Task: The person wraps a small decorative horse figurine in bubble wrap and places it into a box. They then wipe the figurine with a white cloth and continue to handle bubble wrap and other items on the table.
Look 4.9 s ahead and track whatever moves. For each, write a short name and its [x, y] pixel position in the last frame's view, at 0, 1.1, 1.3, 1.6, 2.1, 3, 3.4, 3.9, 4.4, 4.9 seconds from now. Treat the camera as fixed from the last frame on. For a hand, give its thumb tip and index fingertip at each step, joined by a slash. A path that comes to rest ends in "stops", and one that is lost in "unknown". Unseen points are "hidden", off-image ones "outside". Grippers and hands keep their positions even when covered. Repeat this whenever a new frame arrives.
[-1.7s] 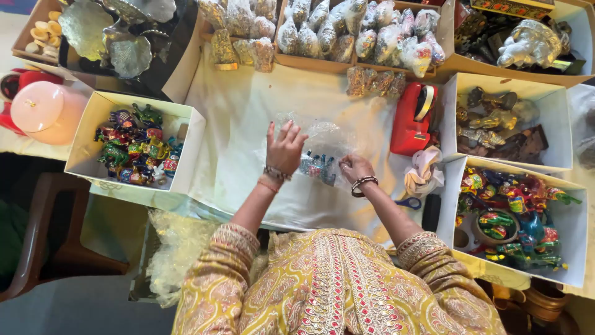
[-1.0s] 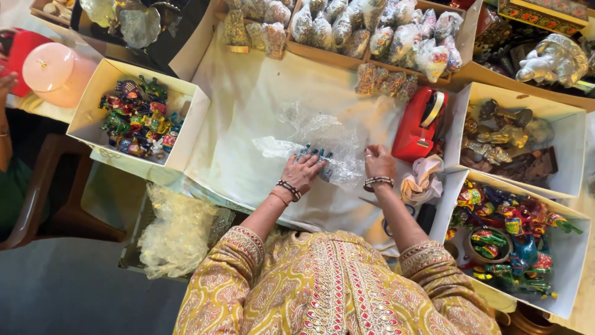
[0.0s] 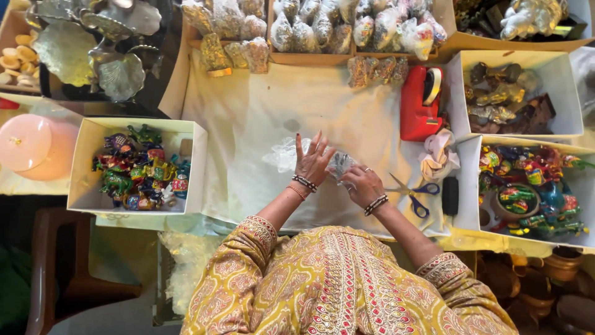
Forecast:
clear bubble wrap sheet: [313, 158] [323, 160] [323, 161] [329, 158] [351, 161] [345, 160] [360, 168] [361, 164] [350, 162] [352, 166]
left hand: [333, 171]/[333, 149] [290, 187]/[291, 186] [318, 184]/[319, 184] [325, 158]/[315, 165] [338, 173]/[345, 160] [348, 176]/[351, 162] [354, 176]/[354, 167] [351, 174]/[354, 168] [350, 171]/[354, 162] [351, 175]/[351, 167]
right hand: [349, 186]/[342, 180] [351, 186]/[343, 171] [349, 187]/[342, 172] [350, 188]/[343, 172] [348, 192]/[349, 188] [358, 169]/[356, 163] [390, 178]/[393, 178] [373, 168]/[372, 166] [354, 181]/[351, 171] [363, 182]/[363, 176]

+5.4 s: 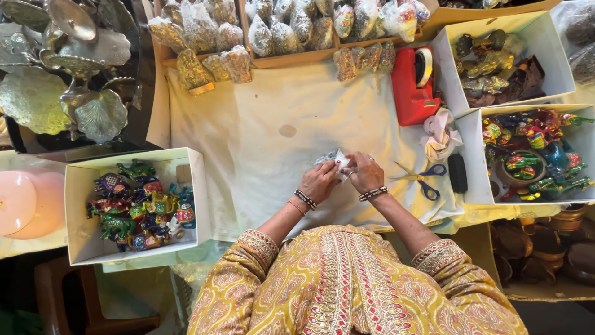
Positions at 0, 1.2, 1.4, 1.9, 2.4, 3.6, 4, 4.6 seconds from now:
left hand: [338, 181]/[338, 165] [334, 179]/[330, 172] [329, 181]/[315, 149] [330, 175]/[329, 172] [330, 173]/[324, 158] [331, 177]/[315, 147] [333, 178]/[324, 146] [330, 179]/[328, 166]
right hand: [344, 169]/[347, 159] [338, 180]/[341, 156] [337, 179]/[340, 160] [336, 177]/[342, 164] [337, 175]/[342, 164] [337, 181]/[342, 155] [336, 172]/[339, 155] [333, 175]/[334, 157]

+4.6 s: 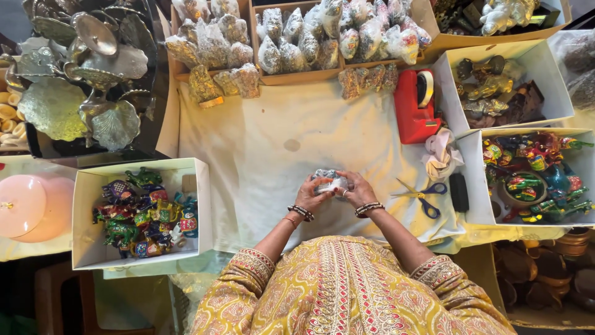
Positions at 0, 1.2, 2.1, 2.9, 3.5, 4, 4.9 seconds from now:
piece of clear tape: hidden hidden hidden hidden hidden [441, 137] [365, 163]
right hand: [336, 190]/[338, 173] [330, 187]/[335, 175] [337, 188]/[339, 183] [438, 113]/[442, 113] [435, 114]/[435, 116] [439, 138]/[439, 144] [373, 163]/[371, 168]

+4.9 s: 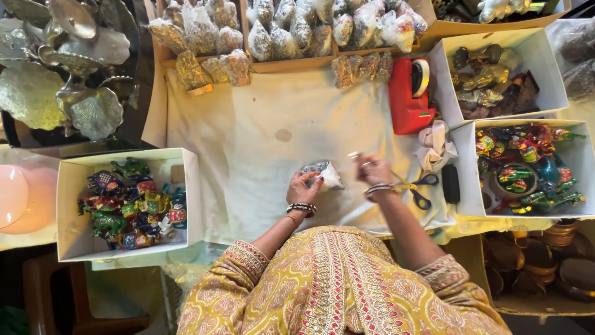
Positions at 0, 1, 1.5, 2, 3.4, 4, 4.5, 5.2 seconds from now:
blue painted horse figurine: [321, 173] [318, 173] [319, 172] [319, 174] [306, 163] [298, 172] [291, 160] [262, 145]
clear bubble wrap sheet: [326, 175] [324, 171] [324, 173] [324, 175] [311, 163] [303, 171] [292, 159] [263, 144]
piece of clear tape: [353, 155] [324, 180] hidden hidden hidden hidden hidden hidden
left hand: [321, 179]/[317, 173] [318, 184]/[318, 172] [317, 180]/[316, 171] [320, 191]/[315, 173] [306, 178]/[301, 163] [306, 187]/[299, 174] [289, 171]/[280, 158] [250, 153]/[254, 148]
right hand: [361, 156]/[359, 161] [324, 179]/[327, 186] [323, 188]/[324, 199] [325, 190]/[331, 191] [331, 180]/[328, 175] [335, 186]/[331, 187] stops

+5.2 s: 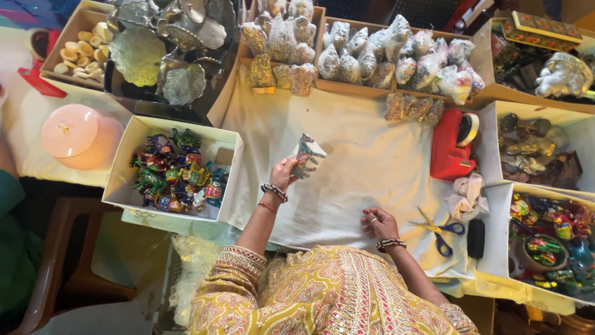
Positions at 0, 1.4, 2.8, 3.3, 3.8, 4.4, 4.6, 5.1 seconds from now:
blue painted horse figurine: [307, 155] [290, 110] [422, 40] [450, 49] [452, 64] stops
clear bubble wrap sheet: [308, 154] [290, 112] [422, 42] [452, 51] [451, 66] stops
left hand: [295, 160]/[299, 156] [289, 113]/[275, 99] [429, 36]/[418, 24] [451, 29]/[447, 26] [376, 144]/[380, 123] [335, 192]/[336, 171] [330, 197]/[331, 177] [344, 207]/[340, 184]
right hand: [368, 212]/[363, 212] [357, 178]/[364, 165] [362, 160]/[370, 143] [364, 158]/[372, 140] [369, 159]/[381, 145] [366, 174]/[374, 158] [367, 188]/[374, 172] [463, 222]/[463, 212]

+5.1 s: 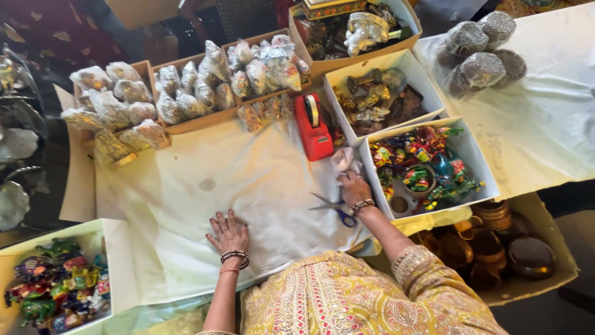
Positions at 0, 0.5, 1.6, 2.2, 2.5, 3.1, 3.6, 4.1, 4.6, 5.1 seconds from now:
pinkish white cloth: [346, 161] [289, 196] [435, 153] [451, 140] [332, 176] [272, 186] [255, 198] [262, 207] [285, 220] [289, 196]
teal painted horse figurine: [447, 168] [447, 168] [437, 172] [439, 164] [332, 193] [259, 216] [259, 220] [263, 218] [268, 205] [250, 201]
left hand: [244, 228]/[229, 210] [290, 201]/[296, 196] [263, 217]/[265, 213] [259, 220]/[260, 216] [252, 223]/[255, 219] [241, 245]/[233, 235] [272, 232]/[243, 211] [270, 233]/[242, 210] [276, 242]/[258, 208] [218, 205]/[233, 199]
right hand: [341, 185]/[337, 177] [302, 220]/[299, 210] [433, 158]/[445, 156] [445, 141]/[443, 136] [329, 188]/[323, 177] [258, 199]/[261, 179] [245, 207]/[238, 196] [255, 220]/[247, 206] [285, 228]/[270, 216] [284, 199]/[281, 188]

